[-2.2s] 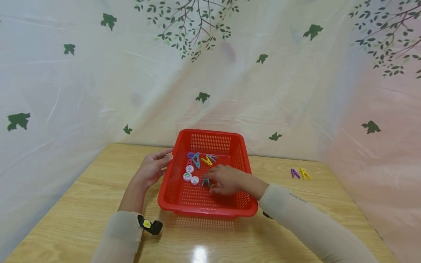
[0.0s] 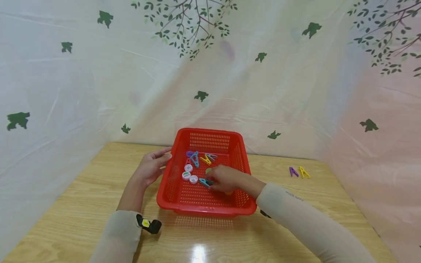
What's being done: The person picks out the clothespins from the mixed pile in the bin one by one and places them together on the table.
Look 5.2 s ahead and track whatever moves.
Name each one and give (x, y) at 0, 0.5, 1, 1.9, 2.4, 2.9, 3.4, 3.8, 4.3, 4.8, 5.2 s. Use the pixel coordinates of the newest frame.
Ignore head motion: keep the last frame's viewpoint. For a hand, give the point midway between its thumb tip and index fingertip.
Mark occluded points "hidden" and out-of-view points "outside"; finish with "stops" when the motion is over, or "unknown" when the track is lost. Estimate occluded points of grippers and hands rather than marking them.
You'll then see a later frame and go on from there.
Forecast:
turquoise clothespin: (205, 183) (205, 183) (205, 184) (206, 175) (214, 160) (235, 154) (255, 152) (270, 153) (283, 161) (282, 170) (282, 171)
right hand: (207, 187) (209, 188) (209, 188) (209, 179) (219, 164) (238, 158) (257, 157) (270, 158) (282, 165) (284, 173) (284, 175)

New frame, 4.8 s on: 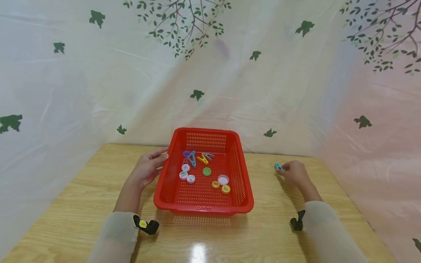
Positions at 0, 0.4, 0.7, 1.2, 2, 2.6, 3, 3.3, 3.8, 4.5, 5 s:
right hand: (280, 171) (280, 173) (280, 172) (281, 168) (260, 137) (229, 122) (214, 125) (207, 131) (204, 144) (204, 156) (203, 157)

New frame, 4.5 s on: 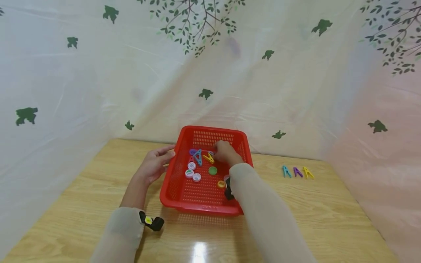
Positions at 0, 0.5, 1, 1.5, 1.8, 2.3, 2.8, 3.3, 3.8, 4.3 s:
gray clothespin: (212, 154) (211, 153) (208, 150) (203, 142) (200, 137) (196, 129) (198, 120) (207, 115) (229, 116) (250, 122)
right hand: (211, 154) (210, 156) (207, 153) (202, 144) (200, 139) (196, 132) (198, 122) (207, 117) (228, 119) (248, 125)

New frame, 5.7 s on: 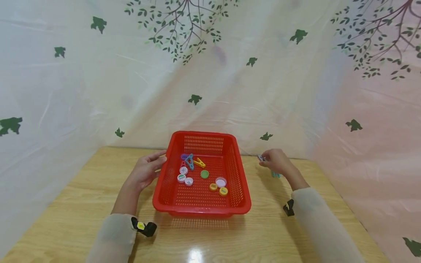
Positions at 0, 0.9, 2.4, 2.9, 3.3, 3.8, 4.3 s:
gray clothespin: (261, 159) (261, 169) (265, 171) stops
right hand: (260, 162) (260, 173) (263, 161) (254, 147) (246, 142) (236, 134) (224, 133)

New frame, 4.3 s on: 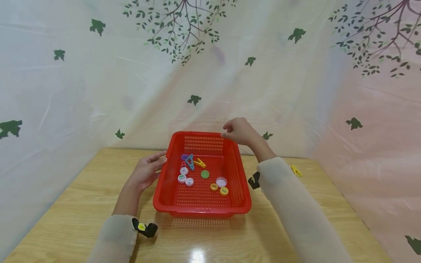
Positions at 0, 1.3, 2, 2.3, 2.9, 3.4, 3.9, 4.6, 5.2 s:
yellow clothespin: (200, 163) (200, 163) (200, 163) (198, 163) (198, 166) (194, 171) (194, 171) (193, 167) (189, 159)
right hand: (223, 132) (199, 148) (199, 161) (198, 165) (198, 169) (195, 171) (194, 172) (193, 170) (189, 161)

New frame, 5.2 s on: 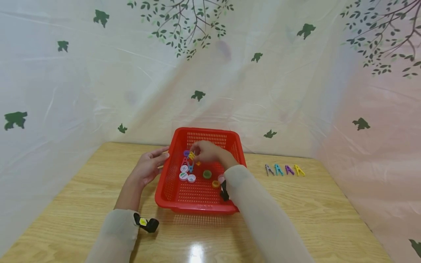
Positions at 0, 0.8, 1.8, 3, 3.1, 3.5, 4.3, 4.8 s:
yellow clothespin: (193, 156) (190, 149) (201, 142) (246, 141) (250, 141) (263, 143) (283, 159) (294, 166)
right hand: (192, 158) (189, 151) (201, 143) (249, 144) (252, 145) (263, 146) (284, 161) (295, 171)

